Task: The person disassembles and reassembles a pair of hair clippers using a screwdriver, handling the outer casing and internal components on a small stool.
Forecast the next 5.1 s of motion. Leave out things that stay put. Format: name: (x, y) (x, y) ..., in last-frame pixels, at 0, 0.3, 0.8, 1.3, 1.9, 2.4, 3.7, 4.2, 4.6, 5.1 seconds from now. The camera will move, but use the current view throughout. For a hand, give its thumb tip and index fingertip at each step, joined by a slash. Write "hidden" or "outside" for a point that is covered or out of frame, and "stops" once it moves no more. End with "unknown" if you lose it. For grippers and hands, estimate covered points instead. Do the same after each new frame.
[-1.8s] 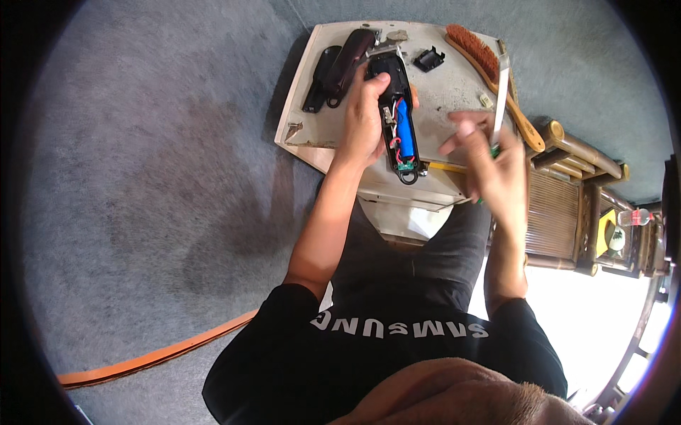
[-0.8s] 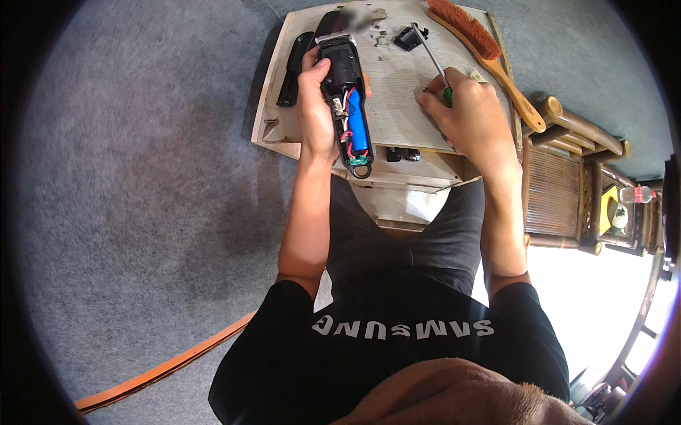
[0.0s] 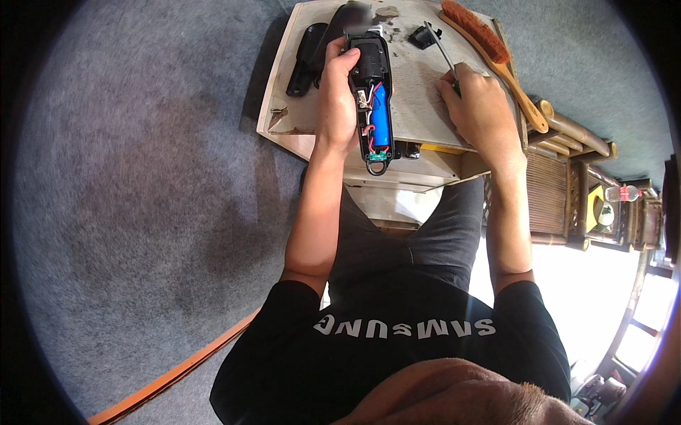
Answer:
black hair clipper body with blue battery: (373, 100) (375, 101) (388, 106) (387, 107) (390, 106) (388, 105) (389, 105) (387, 107) (387, 106) (393, 106)
green-handled screwdriver: (454, 78) (453, 75) (456, 82) (440, 86) (444, 86) (443, 86) (443, 87) (442, 88) (474, 83) (498, 137)
left hand: (350, 50)/(370, 44) (355, 52)/(371, 47) (367, 55)/(386, 46) (372, 59)/(387, 54) (398, 93)/(385, 51) (404, 94)/(385, 50) (402, 98)/(387, 52) (396, 101)/(388, 49) (399, 97)/(389, 55) (404, 97)/(396, 58)
right hand: (444, 84)/(452, 84) (444, 84)/(453, 83) (430, 73)/(425, 87) (414, 89)/(412, 96) (409, 89)/(419, 98) (412, 90)/(415, 99) (413, 94)/(415, 102) (413, 92)/(418, 108) (474, 85)/(464, 68) (506, 162)/(501, 134)

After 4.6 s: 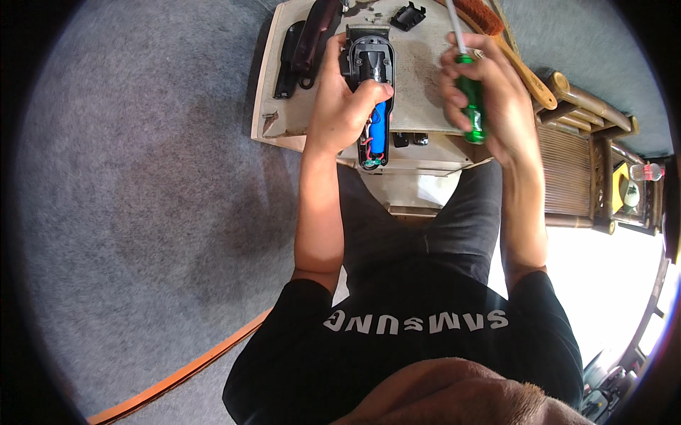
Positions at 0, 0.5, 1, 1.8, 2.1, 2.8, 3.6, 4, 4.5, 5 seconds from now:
green-handled screwdriver: (464, 60) (497, 118) (483, 110) (484, 108) (485, 108) (482, 109) (483, 98) (485, 101) (474, 79) (474, 74)
left hand: (382, 86)/(370, 43) (389, 86)/(377, 44) (391, 86)/(375, 40) stops
right hand: (463, 62)/(451, 45) (508, 145)/(501, 114) (496, 138)/(488, 105) (498, 134)/(486, 105) (498, 138)/(490, 106) (495, 140)/(488, 106) (500, 121)/(487, 91) (500, 124)/(494, 101) (523, 95)/(516, 67) (505, 84)/(500, 47)

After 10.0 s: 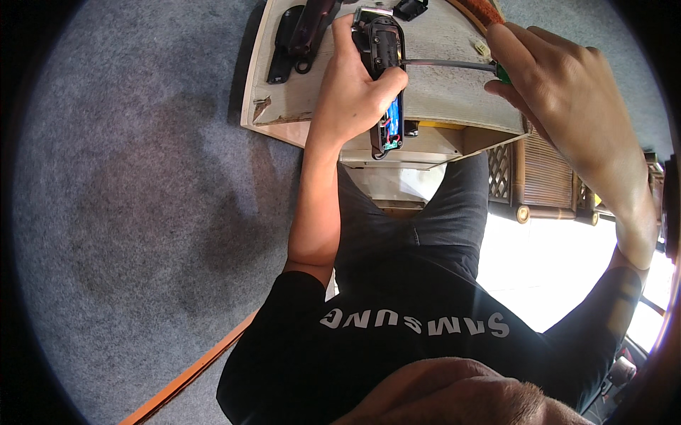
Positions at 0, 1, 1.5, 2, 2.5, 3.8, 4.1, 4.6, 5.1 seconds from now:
black hair clipper body with blue battery: (385, 82) (382, 82) (350, 78) (356, 75) (344, 75) (359, 77) (283, 115) (283, 134) (310, 145)
green-handled screwdriver: (487, 68) (489, 77) (499, 57) (473, 54) (471, 55) (478, 51) (475, 51) (475, 56) (469, 55)
left hand: (395, 74)/(374, 26) (390, 73)/(366, 29) (357, 44)/(340, 26) (357, 32)/(349, 28) (310, 24)/(342, 35) (325, 18)/(354, 31) (258, 68)/(262, 68) (269, 89)/(267, 88) (288, 102)/(283, 102)
right hand: (495, 79)/(500, 47) (497, 88)/(506, 77) (482, 58)/(474, 60) (456, 66)/(457, 63) (456, 70)/(458, 64) (462, 62)/(465, 66) (459, 63)/(463, 67) (460, 68)/(462, 71) (447, 74)/(460, 71)

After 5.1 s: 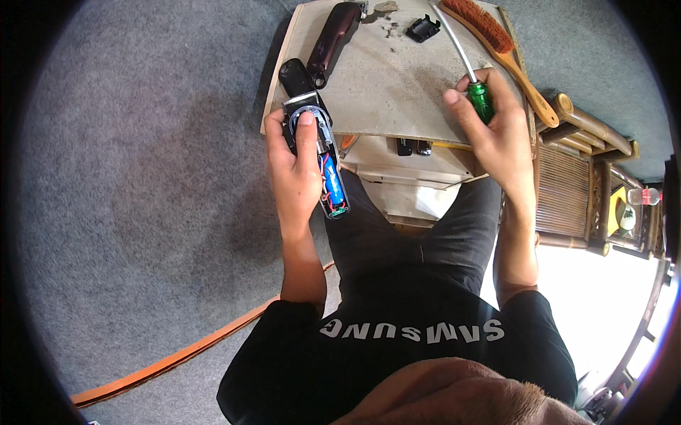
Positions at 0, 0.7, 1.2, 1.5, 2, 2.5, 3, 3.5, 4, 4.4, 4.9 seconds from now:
black hair clipper body with blue battery: (321, 156) (288, 181) (290, 181) (312, 175) (380, 146) (373, 121) (379, 69) (382, 69) (382, 73) (383, 77) (399, 71)
green-handled screwdriver: (472, 78) (327, 126) (320, 125) (440, 101) (462, 181) (455, 174) (438, 107) (447, 88) (460, 84) (456, 85) (455, 90)
maroon clipper casing cover: (300, 85) (303, 97) (304, 99) (356, 101) (391, 124) (387, 111) (384, 61) (383, 64) (382, 69) (385, 73) (400, 68)
left hand: (303, 116)/(300, 115) (242, 150)/(280, 135) (245, 156)/(283, 142) (267, 145)/(309, 146) (333, 98)/(340, 83) (387, 84)/(351, 61) (365, 28)/(346, 30) (385, 29)/(350, 32) (368, 33)/(348, 33) (365, 25)/(354, 23) (396, 38)/(415, 40)
right hand: (449, 96)/(465, 93) (342, 131)/(336, 115) (341, 131)/(334, 116) (386, 114)/(394, 117) (444, 171)/(428, 179) (428, 164)/(417, 194) (396, 113)/(426, 83) (406, 112)/(435, 101) (418, 98)/(434, 97) (419, 98)/(426, 94) (414, 124)/(431, 73)

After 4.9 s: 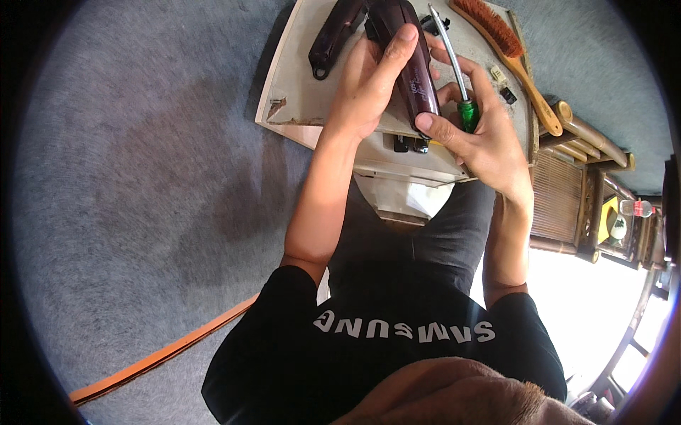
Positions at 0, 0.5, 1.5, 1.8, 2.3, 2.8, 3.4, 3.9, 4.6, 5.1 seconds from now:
black hair clipper body with blue battery: (406, 66) (379, 69) (373, 70) (369, 70) stops
green-handled screwdriver: (463, 90) (470, 84) (404, 9) (396, 13) (395, 13) (401, 13) (409, 13) (396, 20) (405, 8) (399, 23)
maroon clipper casing cover: (410, 63) (380, 66) (374, 66) (370, 68) stops
left hand: (408, 32)/(426, 36) (370, 25)/(397, 41) (352, 22)/(384, 36) (357, 25)/(386, 38) (327, 24)/(379, 51) (322, 25)/(376, 34) (326, 24)/(375, 33) (326, 24)/(377, 35) (331, 22)/(377, 47) (328, 24)/(377, 48)
right hand: (419, 121)/(439, 71) (434, 82)/(434, 96) (406, 22)/(411, 12) (398, 26)/(408, 16) (402, 20)/(405, 19) (404, 21)/(407, 19) (408, 23)/(408, 13) (401, 34)/(406, 21) (403, 22)/(409, 16) (404, 39)/(405, 29)

